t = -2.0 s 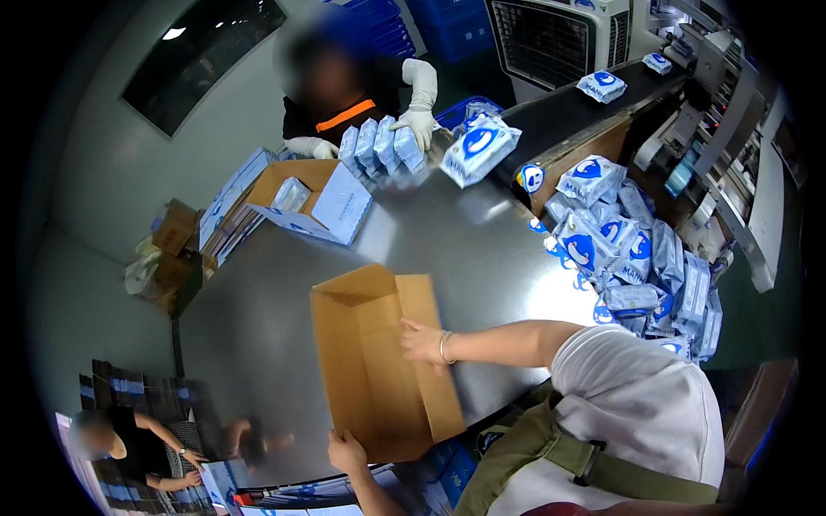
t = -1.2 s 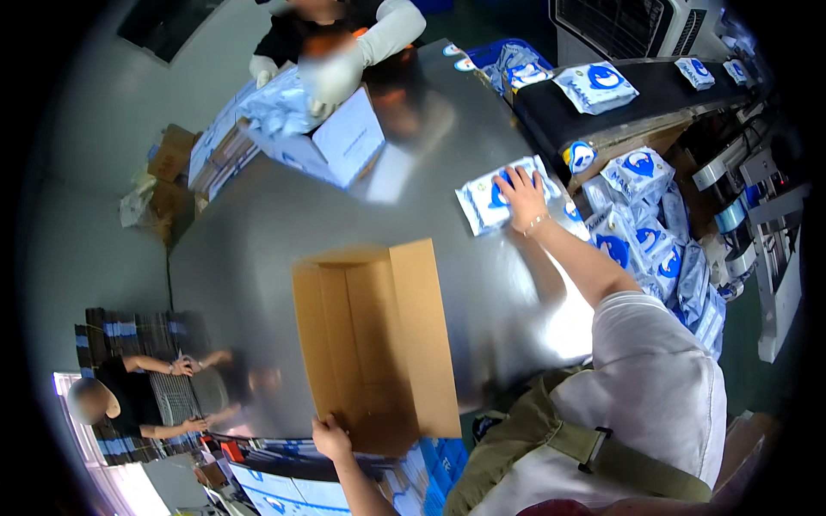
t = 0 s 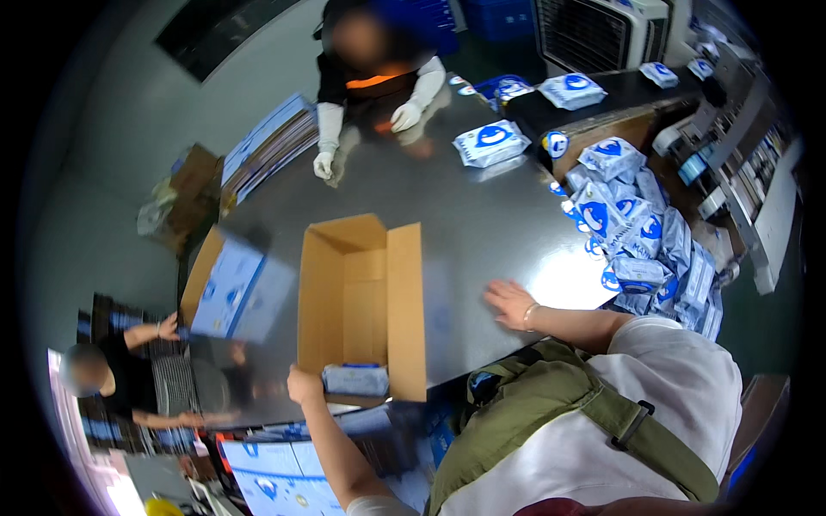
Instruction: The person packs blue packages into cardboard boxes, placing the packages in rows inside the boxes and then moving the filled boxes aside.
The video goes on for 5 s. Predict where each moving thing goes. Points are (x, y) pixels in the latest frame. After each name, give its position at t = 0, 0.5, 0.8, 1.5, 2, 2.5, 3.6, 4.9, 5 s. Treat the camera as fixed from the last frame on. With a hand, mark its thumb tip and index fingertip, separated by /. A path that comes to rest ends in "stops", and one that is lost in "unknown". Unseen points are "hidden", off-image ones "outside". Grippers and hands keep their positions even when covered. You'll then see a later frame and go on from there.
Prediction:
blue-printed cardboard box: (359, 313) (367, 277) stops
blue wipes package: (490, 143) (490, 143) (490, 143) (499, 303) (487, 315) (503, 309) (501, 306) (436, 328) (406, 312)
blue wipes package: (572, 90) (512, 101) (477, 125) (510, 274) (460, 291) (480, 288) (478, 300) (468, 318) (454, 285)
blue wipes package: (658, 75) (658, 75) (658, 75) (658, 75) (658, 75) (658, 75) (503, 199) (494, 272) (470, 239)
blue wipes package: (701, 68) (701, 68) (701, 68) (701, 68) (701, 68) (701, 68) (491, 209) (505, 236) (492, 201)
left hand: (311, 367)/(302, 370) (482, 353)/(454, 339) (478, 382)/(457, 373) (451, 372)/(444, 366) (456, 317)/(445, 286) (490, 343)/(466, 291) (481, 336)/(472, 297) (437, 339)/(426, 329) (410, 330)/(393, 322)
right hand: (500, 318)/(486, 294) (535, 136)/(511, 109) (498, 141)/(471, 120) (520, 313)/(487, 270) (468, 302)/(453, 277) (486, 243)/(474, 214) (500, 221)/(479, 199) (519, 242)/(511, 235) (506, 205)/(496, 193)

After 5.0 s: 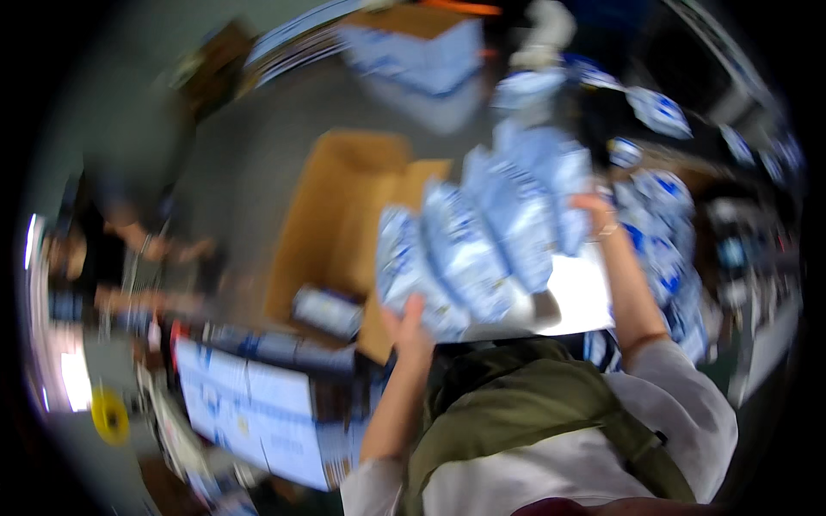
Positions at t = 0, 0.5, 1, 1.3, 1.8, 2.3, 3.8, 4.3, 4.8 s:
blue-printed cardboard box: (346, 239) (342, 252) (404, 260) (473, 279) (362, 284) (177, 295) hidden hidden hidden
blue-printed cardboard box: hidden (256, 411) hidden hidden hidden (236, 433) (502, 268) (509, 238) (494, 270)
blue wipes package: (416, 277) (328, 283) (360, 282) (360, 282) (360, 282) (360, 282) hidden hidden hidden
blue wipes package: (467, 252) (369, 257) (369, 257) (369, 257) (369, 257) (369, 257) hidden hidden hidden
blue wipes package: (512, 219) (358, 219) (358, 219) (476, 278) (389, 276) (389, 276) hidden hidden hidden
blue wipes package: (549, 187) (365, 189) (365, 189) (517, 282) (425, 273) (425, 273) hidden hidden hidden
left hand: (411, 294)/(393, 276) (352, 295)/(322, 299) (424, 306)/(398, 258) (505, 349)/(518, 314) (317, 363)/(297, 349) (296, 456)/(290, 461) (458, 263)/(452, 212) (447, 318)/(440, 280) (484, 295)/(486, 270)
right hand: (561, 198)/(551, 177) (361, 155)/(351, 139) (466, 205)/(468, 203) (557, 282)/(556, 272) (451, 261)/(454, 256) (267, 393)/(265, 352) (457, 288)/(446, 235) (538, 257)/(545, 215) (478, 237)/(522, 212)

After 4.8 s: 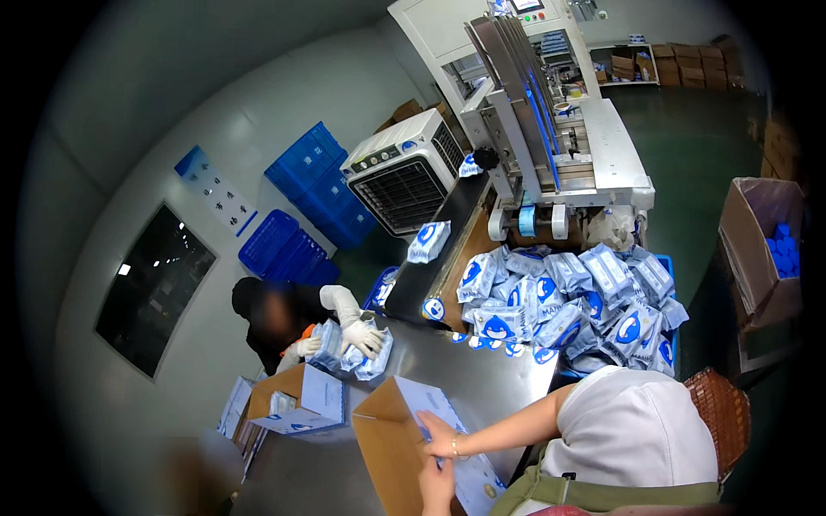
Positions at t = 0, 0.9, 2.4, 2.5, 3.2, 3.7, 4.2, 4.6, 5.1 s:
blue-printed cardboard box: (419, 451) (402, 492) (406, 481) (407, 480) outside outside outside (379, 514) (379, 514)
blue wipes package: (429, 241) (429, 241) outside outside outside stops
blue wipes package: (470, 165) (470, 165) (470, 165) (470, 165) (470, 165) (419, 376) (450, 413) (445, 447) (471, 457)
blue wipes package: hidden (403, 279) (403, 279) (403, 279) (372, 317) (391, 361) (423, 400) (429, 435) (443, 448)
left hand: (448, 463)/(435, 454) outside outside outside outside outside outside (488, 473)/(446, 461) (488, 479)/(450, 471)
right hand: (417, 447)/(422, 411) (442, 468)/(403, 470) outside outside (404, 310)/(374, 310) (435, 362)/(408, 362) (467, 406)/(431, 388) (458, 449)/(434, 431) (437, 351)/(419, 338)

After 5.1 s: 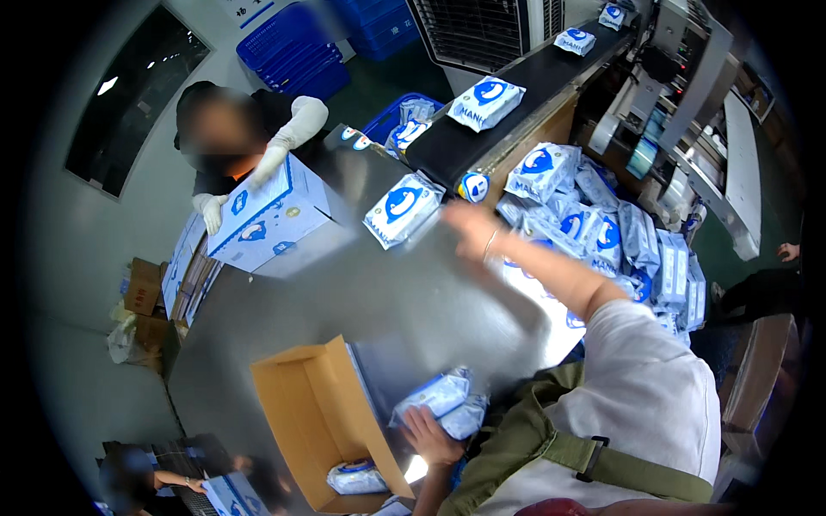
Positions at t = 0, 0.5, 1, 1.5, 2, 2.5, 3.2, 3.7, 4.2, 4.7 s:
blue-printed cardboard box: (325, 426) (325, 426) (325, 426) (325, 426) (325, 426) (325, 426) (371, 431) (392, 409) (233, 514) (233, 514)
blue wipes package: (460, 417) (467, 426) (459, 417) (447, 406) (439, 424) (312, 466) (350, 477) (350, 477) hidden hidden
blue wipes package: (432, 396) (439, 393) (436, 394) (438, 378) (438, 398) (308, 427) (373, 435) (373, 435) hidden hidden
blue wipes package: (403, 209) (403, 209) (436, 284) (447, 308) (448, 357) (320, 348) (397, 395) (397, 395) hidden hidden
blue wipes package: (487, 102) (407, 157) (432, 260) (436, 270) (449, 320) (297, 274) (418, 358) (418, 358) hidden hidden
left hand: (458, 427)/(423, 407) (457, 440)/(425, 415) (448, 428)/(423, 407) (443, 424)/(421, 393) (447, 419)/(445, 415) (353, 472)/(332, 464) (406, 476)/(394, 473) (382, 506)/(353, 509) outside outside
right hand: (463, 245)/(446, 218) (422, 168)/(398, 148) (433, 275)/(414, 255) (451, 297)/(439, 255) (446, 319)/(443, 308) (358, 273)/(337, 255) (450, 358)/(447, 354) (414, 345)/(411, 349) (332, 510)/(337, 500) (256, 413)/(258, 418)

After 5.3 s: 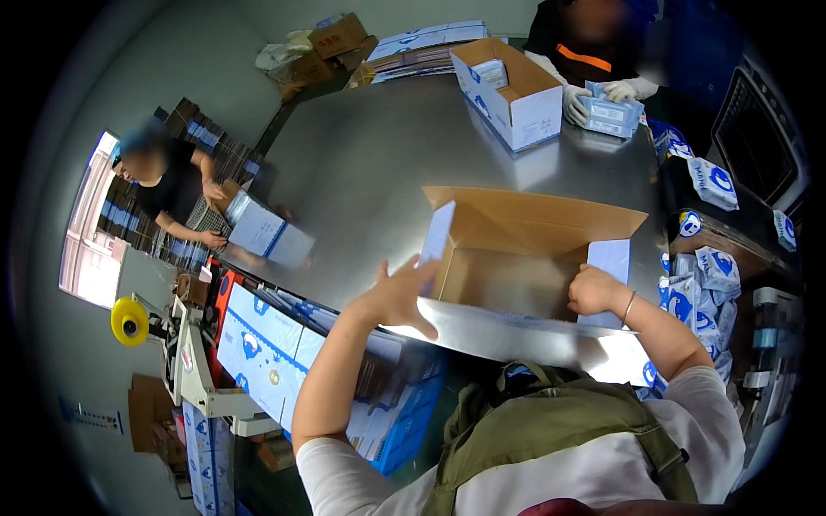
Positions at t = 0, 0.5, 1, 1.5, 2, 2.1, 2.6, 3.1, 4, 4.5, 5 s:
blue-printed cardboard box: (529, 277) (506, 268) (574, 222) (549, 266) (541, 268) (529, 260) (518, 245) (494, 236) (510, 238) (504, 248) (428, 233)
blue wipes package: hidden hidden hidden (748, 198) (748, 198) (748, 198) (748, 198) (748, 198) (634, 220) (457, 316) (391, 295)
left hand: (429, 339)/(434, 267) (469, 259)/(414, 244) (556, 306)/(540, 285) (568, 315)/(566, 290) (487, 317)/(461, 282) (459, 300)/(442, 290) (435, 275)/(424, 276) (422, 271)/(411, 269) (431, 262)/(424, 266) (422, 266)/(416, 266) (496, 264)/(482, 240)
right hand: (570, 306)/(580, 301) (582, 239)/(567, 200) (649, 264)/(654, 240) (584, 273)/(595, 262) (572, 296)/(581, 263) (568, 289)/(567, 258) (560, 293)/(547, 251) (542, 267)/(539, 235) (636, 248)/(647, 223) (473, 313)/(456, 292) (571, 338)/(579, 308)

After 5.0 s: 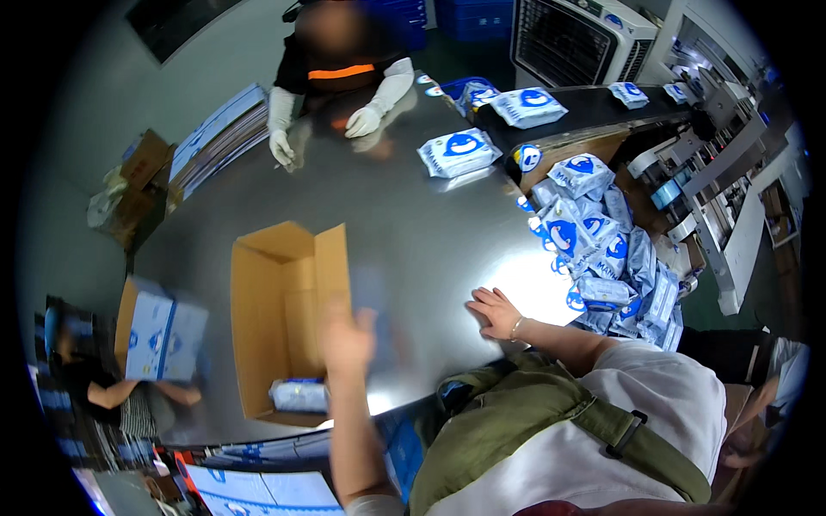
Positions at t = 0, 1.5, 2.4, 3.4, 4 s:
blue wipes package: (458, 152) (456, 283) (453, 350) (457, 348) (427, 337)
blue wipes package: (527, 107) (441, 256) (435, 313) (436, 313) (447, 305)
blue wipes package: (629, 94) (629, 94) (629, 94) (488, 246) (457, 264)
blue wipes package: (676, 93) (676, 93) (676, 93) (484, 219) (468, 235)
left hand: (366, 319)/(341, 306) (422, 383)/(398, 365) (441, 369)/(415, 334) (436, 370)/(430, 326) (436, 340)/(427, 339)
right hand: (481, 325)/(470, 296) (455, 275)/(440, 228) (515, 174)/(508, 143) (499, 261)/(473, 232) (474, 244)/(463, 229)

